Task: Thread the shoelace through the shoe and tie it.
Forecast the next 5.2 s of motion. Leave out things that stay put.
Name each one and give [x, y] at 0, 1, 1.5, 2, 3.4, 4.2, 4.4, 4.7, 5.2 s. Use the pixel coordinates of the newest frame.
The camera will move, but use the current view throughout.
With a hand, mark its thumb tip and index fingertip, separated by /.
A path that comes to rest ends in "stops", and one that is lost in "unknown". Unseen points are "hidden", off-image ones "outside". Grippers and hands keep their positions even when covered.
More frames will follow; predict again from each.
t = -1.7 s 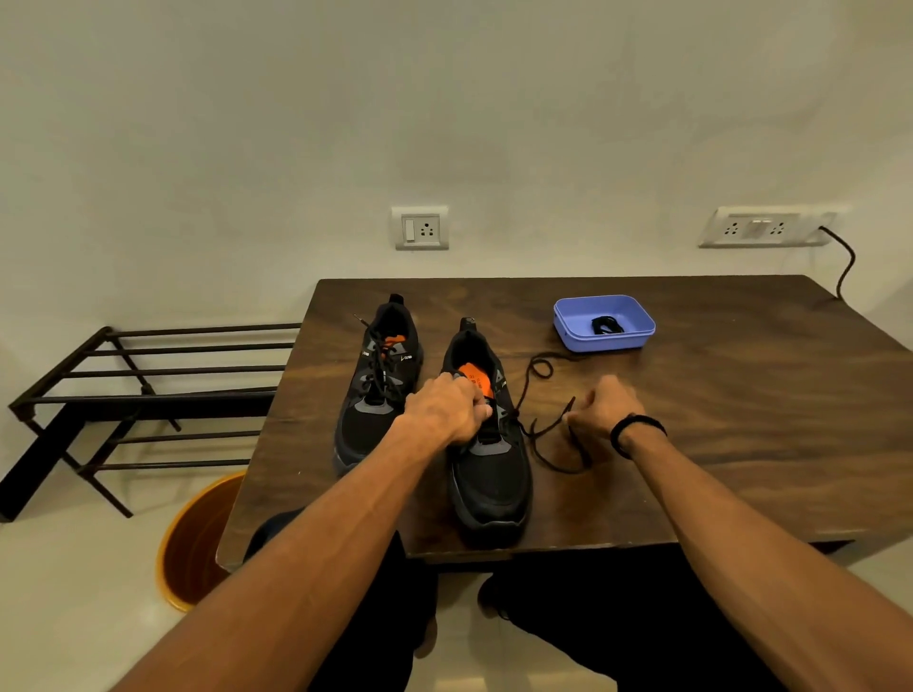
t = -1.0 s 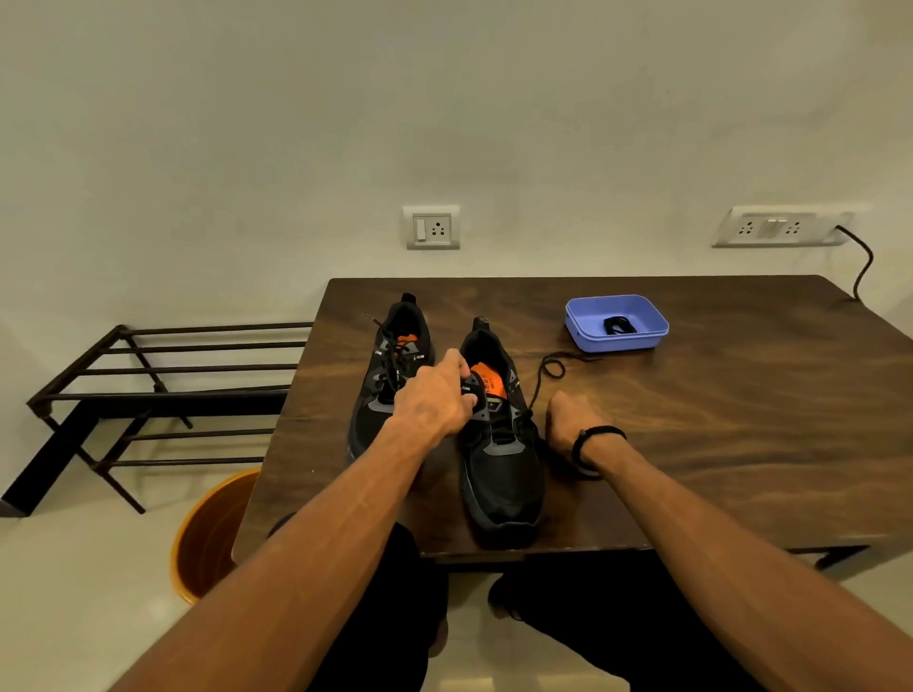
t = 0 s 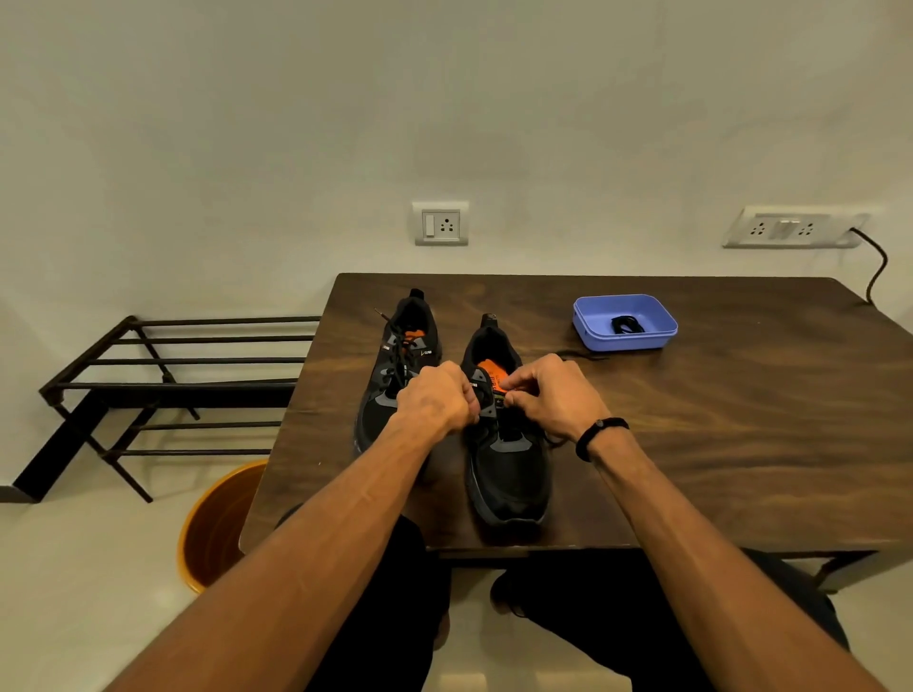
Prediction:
black shoelace: [511, 402] [502, 412] [503, 414] [496, 412] [484, 403] [495, 412] [498, 413] [522, 413] [566, 413]
left hand: [469, 413]/[476, 413] [482, 418]/[479, 416] [483, 411]/[480, 419] [399, 321]/[382, 311] [426, 363]/[412, 366] [473, 403]/[462, 408] [468, 406]/[457, 414] [472, 401]/[470, 392] [572, 422]/[554, 410]
right hand: [508, 394]/[501, 384] [500, 407]/[499, 420] [503, 417]/[492, 418] [501, 425]/[511, 421] [504, 452]/[519, 410] [503, 451]/[519, 411] [515, 449]/[516, 409] [548, 428]/[535, 402] [538, 344]/[526, 337]

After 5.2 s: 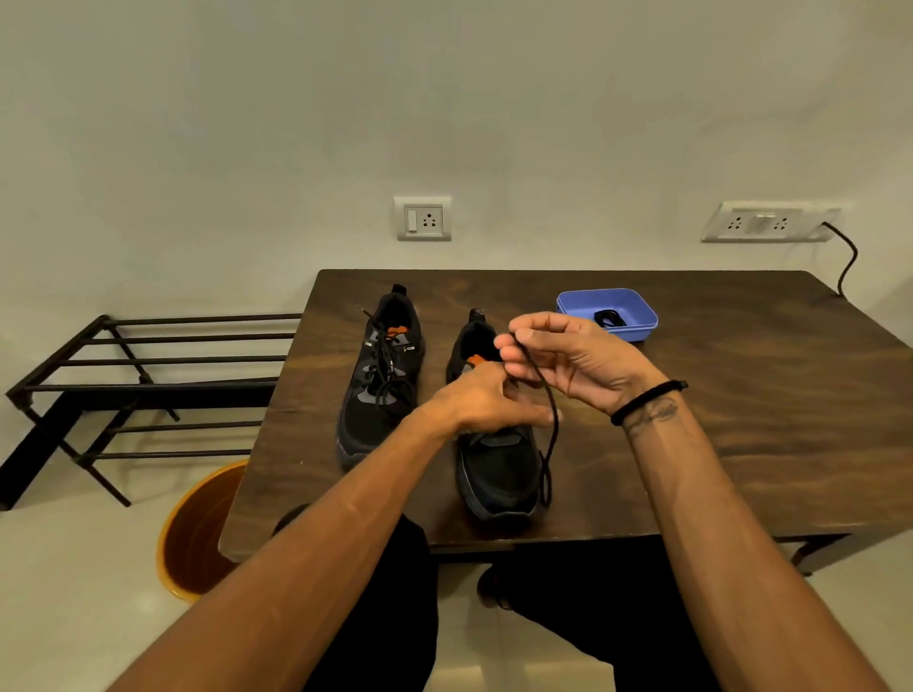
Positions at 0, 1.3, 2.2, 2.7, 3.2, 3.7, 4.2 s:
black shoelace: [548, 407] [521, 402] [492, 403] [483, 405] stops
left hand: [554, 415]/[537, 403] [457, 347]/[470, 341] [454, 377]/[461, 383] [471, 412]/[470, 395] [475, 395]/[469, 392] [467, 398]/[465, 395] [466, 379]/[467, 386]
right hand: [520, 339]/[508, 331] [547, 385]/[551, 362] [502, 387]/[501, 397] [491, 398]/[490, 412] [486, 392]/[480, 402] [488, 390]/[475, 394] [491, 393]/[485, 373]

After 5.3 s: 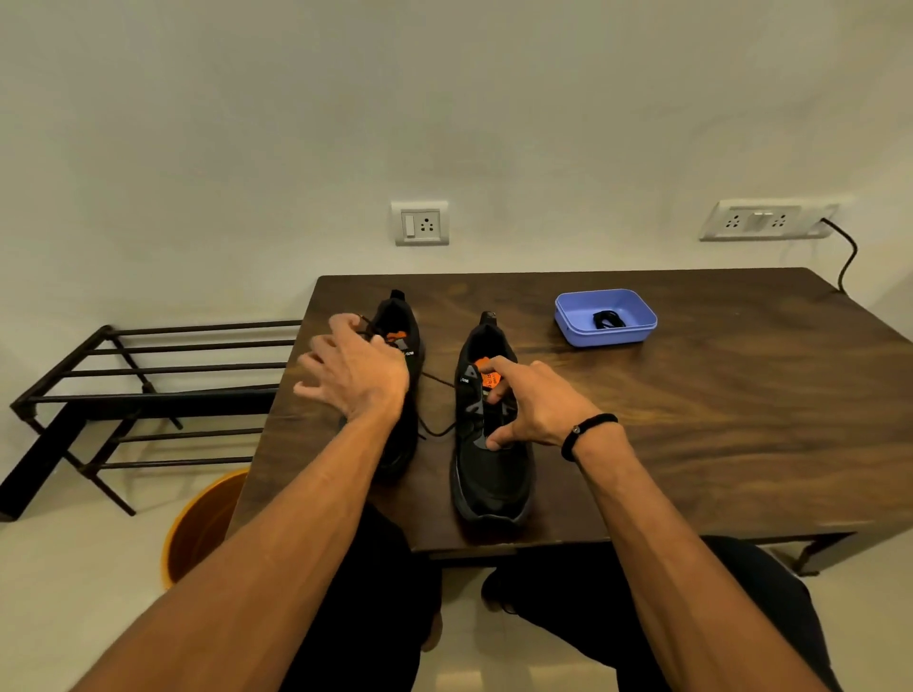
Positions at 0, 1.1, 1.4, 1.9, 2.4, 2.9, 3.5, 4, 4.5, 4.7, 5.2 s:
black shoelace: [454, 401] [472, 406] [465, 400] [490, 390] [475, 379] [481, 387] [490, 402] [504, 404] stops
left hand: [376, 339]/[360, 324] [470, 385]/[465, 387] [449, 383]/[447, 374] [482, 347]/[498, 337] [418, 382]/[424, 369] [426, 363]/[428, 358] [481, 373]/[483, 377] [488, 387]/[487, 372] [496, 393]/[490, 374] [499, 389]/[488, 372] [500, 391]/[480, 380]
right hand: [487, 448]/[482, 367] [485, 451]/[493, 383] [489, 453]/[497, 395] [494, 332]/[476, 366] [550, 344]/[544, 342] [543, 360]/[536, 357] [521, 398]/[493, 372] [532, 406]/[509, 387] [532, 399]/[517, 374] [531, 403]/[529, 380] [530, 394]/[520, 377]

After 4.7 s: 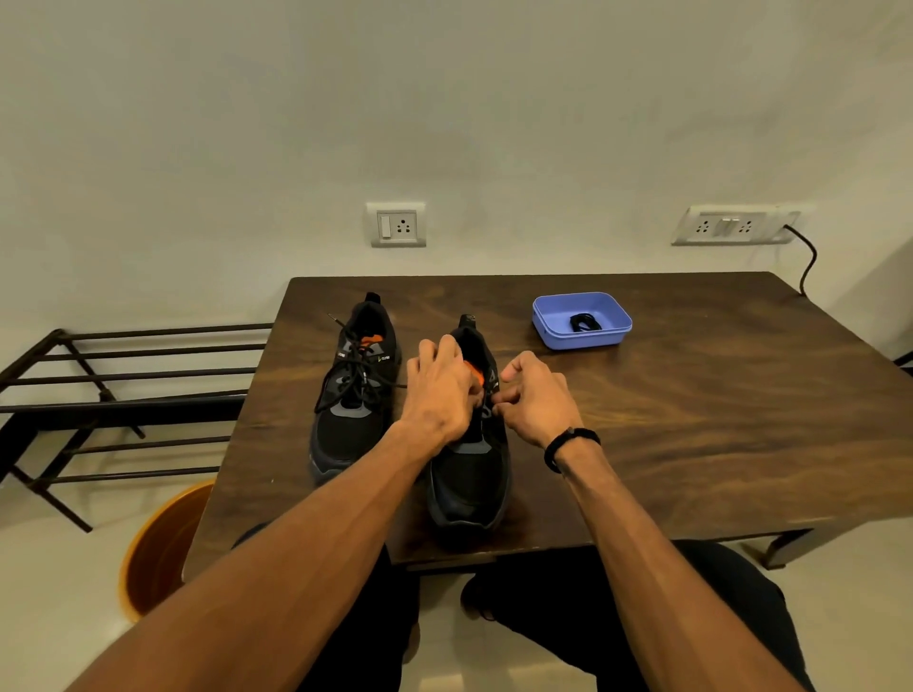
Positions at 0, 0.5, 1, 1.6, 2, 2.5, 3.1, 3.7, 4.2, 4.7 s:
black sneaker with orange tongue: [469, 437] [469, 436] [468, 434] [470, 434] [469, 433] [469, 435] [472, 447] [471, 456] stops
black shoelace: [486, 405] [486, 404] [483, 403] [484, 401] [508, 377] [490, 398] [509, 389] [508, 436] [487, 420] [480, 414]
left hand: [477, 393]/[466, 376] [479, 396]/[458, 384] [474, 403]/[474, 392] [475, 401]/[470, 392] [474, 406]/[469, 398] [473, 422]/[466, 368] [471, 437]/[458, 398] [435, 377]/[430, 384] [482, 388]/[469, 393] [469, 361]/[469, 369]
right hand: [510, 407]/[508, 384] [508, 398]/[498, 381] [507, 402]/[498, 381] [507, 404]/[496, 403] [581, 321]/[573, 317] [497, 395]/[501, 403] [564, 343]/[566, 357] [543, 367]/[526, 372] [505, 375]/[489, 345] [474, 354]/[475, 350]

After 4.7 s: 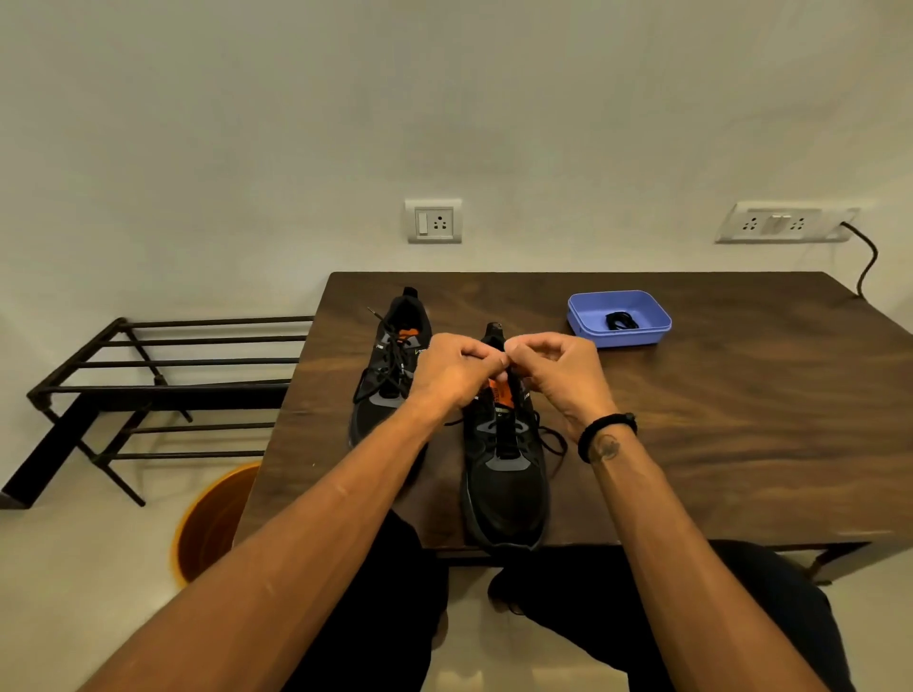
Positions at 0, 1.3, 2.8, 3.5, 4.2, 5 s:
black sneaker with orange tongue: [504, 447] [503, 449] [484, 437] [486, 442] [495, 445] [501, 443]
black shoelace: [515, 408] [502, 418] [488, 412] [485, 413] [483, 420] [468, 396]
left hand: [506, 356]/[505, 363] [480, 414]/[477, 403] [475, 396]/[477, 383] [478, 385]/[478, 360] [456, 388]/[459, 386] [482, 334]/[516, 331]
right hand: [510, 348]/[511, 344] [496, 398]/[495, 404] [497, 430]/[507, 394] [495, 438]/[507, 397] [495, 444]/[507, 399] [520, 334]/[495, 357]

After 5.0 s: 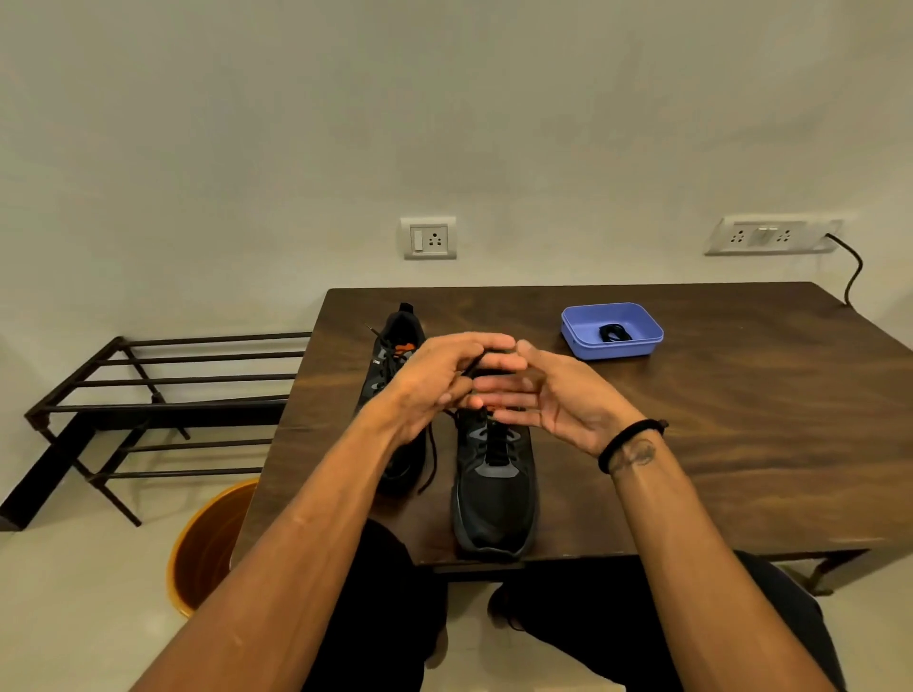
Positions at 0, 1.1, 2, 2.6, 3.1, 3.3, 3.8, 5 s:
black shoelace: [462, 410] [493, 403] [487, 423] [507, 424] [505, 426] [506, 424] [509, 419] [518, 423]
left hand: [475, 349]/[508, 345] [480, 379]/[482, 375] [485, 386]/[489, 390] [507, 402]/[506, 409] [503, 404]/[503, 413] [503, 407]/[502, 419] [503, 419]/[500, 415] [479, 408]/[477, 412]
right hand: [513, 348]/[489, 371] [561, 372]/[553, 366] [527, 396]/[507, 378] [544, 415]/[517, 404] [531, 420]/[520, 387] [525, 424]/[530, 393] [551, 395]/[531, 384] [548, 407]/[556, 411]

